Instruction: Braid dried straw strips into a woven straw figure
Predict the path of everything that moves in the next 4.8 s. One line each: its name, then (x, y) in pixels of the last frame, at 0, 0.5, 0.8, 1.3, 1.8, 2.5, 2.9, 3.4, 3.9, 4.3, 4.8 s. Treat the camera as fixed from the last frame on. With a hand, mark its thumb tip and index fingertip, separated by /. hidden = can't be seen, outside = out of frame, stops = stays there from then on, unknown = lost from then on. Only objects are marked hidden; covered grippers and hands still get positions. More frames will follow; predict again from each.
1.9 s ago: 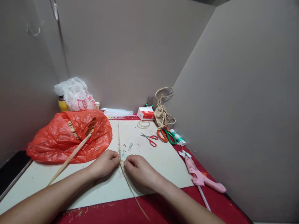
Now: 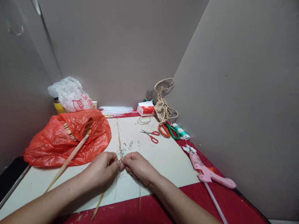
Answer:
braided straw strand: (121, 155) (123, 155) (121, 154) (121, 156) (120, 156) (121, 156) (120, 157) (119, 158) (120, 157) (115, 142) (117, 153)
wide flat straw strip: (67, 162) (67, 162) (67, 162) (67, 162) (67, 162) (67, 162) (67, 162) (67, 162) (67, 162) (64, 167) (67, 149)
left hand: (121, 162)/(116, 171) (122, 163)/(118, 172) (124, 161)/(124, 165) (122, 161)/(120, 169) (122, 161)/(119, 170) (124, 160)/(121, 168) (123, 162)/(120, 169) (123, 163)/(121, 169) (122, 164)/(121, 169) (116, 171)/(121, 157) (119, 168)/(120, 170)
right hand: (122, 160)/(124, 169) (122, 160)/(124, 166) (122, 159)/(125, 168) (123, 163)/(127, 172) (123, 170)/(125, 179) (128, 158)/(129, 168) (129, 164)/(130, 169) (123, 129)/(126, 134) (116, 128)/(119, 133) (81, 142)/(82, 148) (87, 124)/(90, 126)

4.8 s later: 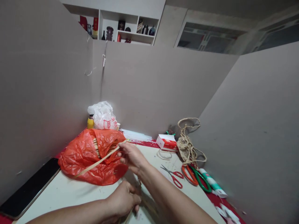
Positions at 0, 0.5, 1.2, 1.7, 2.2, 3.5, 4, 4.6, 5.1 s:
braided straw strand: (140, 183) (141, 181) (142, 185) (143, 185) (143, 187) (143, 189) (142, 188) (143, 186) (145, 186)
wide flat straw strip: (100, 162) (141, 220) outside outside outside outside hidden hidden hidden
left hand: (141, 202)/(142, 205) (149, 197)/(143, 206) (146, 196)/(141, 203) (147, 197)/(143, 207) (146, 197)/(141, 205) (145, 198)/(140, 205) (146, 196)/(140, 206) (148, 196)/(143, 205) (149, 196)/(143, 208)
right hand: (119, 144)/(121, 146) (148, 199)/(144, 184) (149, 204)/(149, 199) (148, 205)/(150, 207) (146, 201)/(148, 201) unknown

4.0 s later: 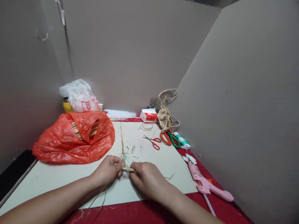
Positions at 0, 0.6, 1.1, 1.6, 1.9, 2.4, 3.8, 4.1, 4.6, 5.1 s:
left hand: (127, 164)/(122, 173) (129, 164)/(124, 172) (129, 163)/(124, 174) (127, 163)/(123, 174) (127, 164)/(123, 173) (128, 164)/(125, 174) (120, 194)/(125, 189) (124, 158)/(125, 156) (126, 166)/(128, 176) (127, 165)/(123, 172)
right hand: (131, 171)/(132, 175) (139, 155)/(137, 160) (136, 169)/(136, 174) (131, 169)/(130, 155) (128, 165)/(124, 160) (133, 167)/(131, 170) (124, 167)/(125, 173) (126, 164)/(126, 171) (128, 168)/(128, 177) (132, 166)/(133, 174)

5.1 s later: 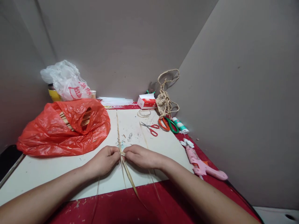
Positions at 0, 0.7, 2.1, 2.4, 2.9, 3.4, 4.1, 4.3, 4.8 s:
left hand: (122, 155)/(119, 162) (121, 156)/(120, 165) (124, 152)/(123, 161) (124, 154)/(124, 163) (124, 158)/(123, 165) (123, 168)/(126, 166) (121, 158)/(120, 165) (121, 156)/(120, 162) (124, 157)/(120, 163)
right hand: (128, 155)/(128, 163) (123, 154)/(126, 157) (125, 153)/(123, 158) (123, 156)/(125, 165) (122, 156)/(124, 164) (119, 158)/(125, 165) (120, 159)/(122, 165) (121, 159)/(123, 165) (125, 161)/(126, 167)

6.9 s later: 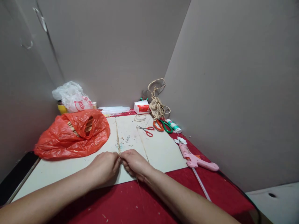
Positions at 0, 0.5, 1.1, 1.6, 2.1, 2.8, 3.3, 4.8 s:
left hand: (120, 159)/(118, 165) (117, 171)/(114, 181) (122, 156)/(123, 165) (123, 156)/(120, 164) (125, 157)/(120, 163) (124, 159)/(121, 165) (129, 163)/(129, 165) (122, 159)/(119, 165)
right hand: (119, 157)/(125, 162) (122, 159)/(122, 161) (125, 160)/(124, 166) (126, 159)/(127, 166) (120, 183)/(127, 189) (122, 157)/(127, 165) (122, 158)/(125, 168) (127, 161)/(130, 166)

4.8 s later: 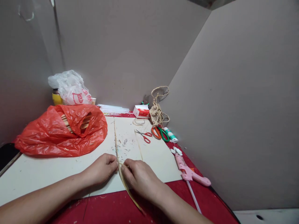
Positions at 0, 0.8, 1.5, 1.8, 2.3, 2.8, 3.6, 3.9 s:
left hand: (119, 165)/(115, 171) (124, 163)/(122, 172) (121, 166)/(120, 173) (118, 168)/(120, 174) (124, 170)/(123, 172) (119, 165)/(122, 168) (120, 166)/(117, 174) (120, 167)/(116, 174)
right hand: (124, 167)/(126, 173) (126, 183)/(131, 193) (117, 163)/(120, 176) (117, 162)/(124, 176) (118, 162)/(121, 177) (119, 166)/(121, 173) (122, 170)/(123, 179) (125, 170)/(127, 179)

